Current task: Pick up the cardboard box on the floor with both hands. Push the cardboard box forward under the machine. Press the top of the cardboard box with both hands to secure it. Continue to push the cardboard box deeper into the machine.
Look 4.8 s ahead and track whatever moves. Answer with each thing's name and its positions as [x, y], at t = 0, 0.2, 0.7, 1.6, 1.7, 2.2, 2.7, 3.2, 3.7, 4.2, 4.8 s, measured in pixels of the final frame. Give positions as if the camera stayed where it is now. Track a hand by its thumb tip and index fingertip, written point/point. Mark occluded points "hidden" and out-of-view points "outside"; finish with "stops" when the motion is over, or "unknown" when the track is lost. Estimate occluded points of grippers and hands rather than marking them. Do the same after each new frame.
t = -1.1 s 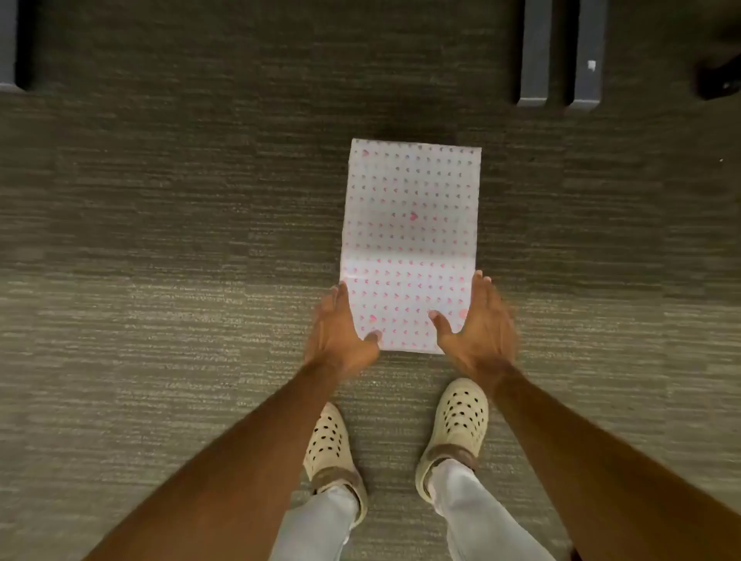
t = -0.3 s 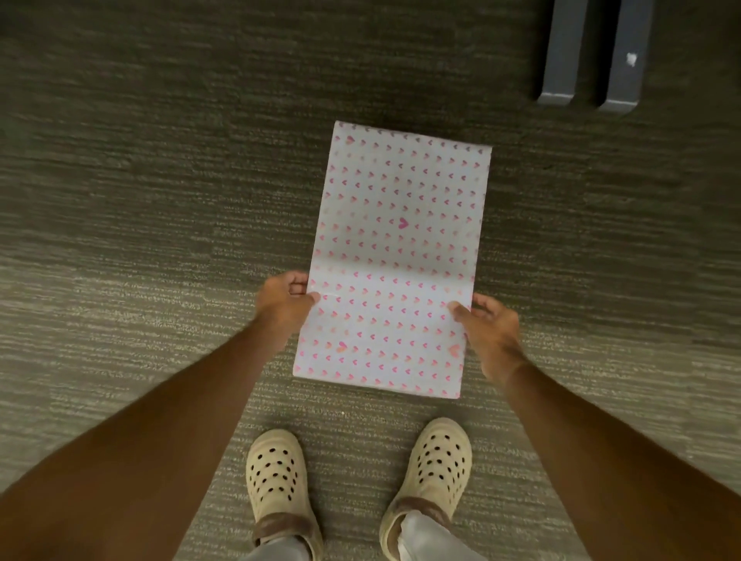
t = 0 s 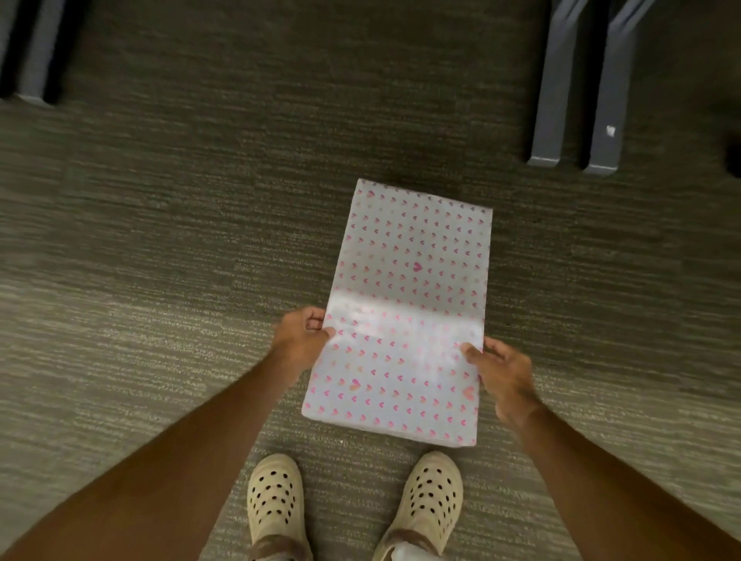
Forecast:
white cardboard box with pink hearts: [408, 308] [422, 297] [429, 173] [442, 62] [441, 60] [438, 64] stops
left hand: [333, 329]/[331, 318] [342, 310]/[341, 300] [349, 192]/[352, 189] [380, 69]/[382, 70] [380, 65]/[381, 66] [377, 72]/[377, 73] [406, 64]/[383, 4] [430, 41]/outside [431, 44]/outside [398, 68]/[384, 23] [375, 69]/[374, 71]
right hand: [466, 347]/[470, 339] [481, 335]/[484, 330] [497, 210]/[500, 210] [494, 70]/[499, 77] [492, 67]/[497, 74] [486, 70]/[495, 75] [473, 62]/[509, 30] [452, 45]/outside [455, 43]/outside [470, 65]/[506, 8] [487, 76]/[497, 73]

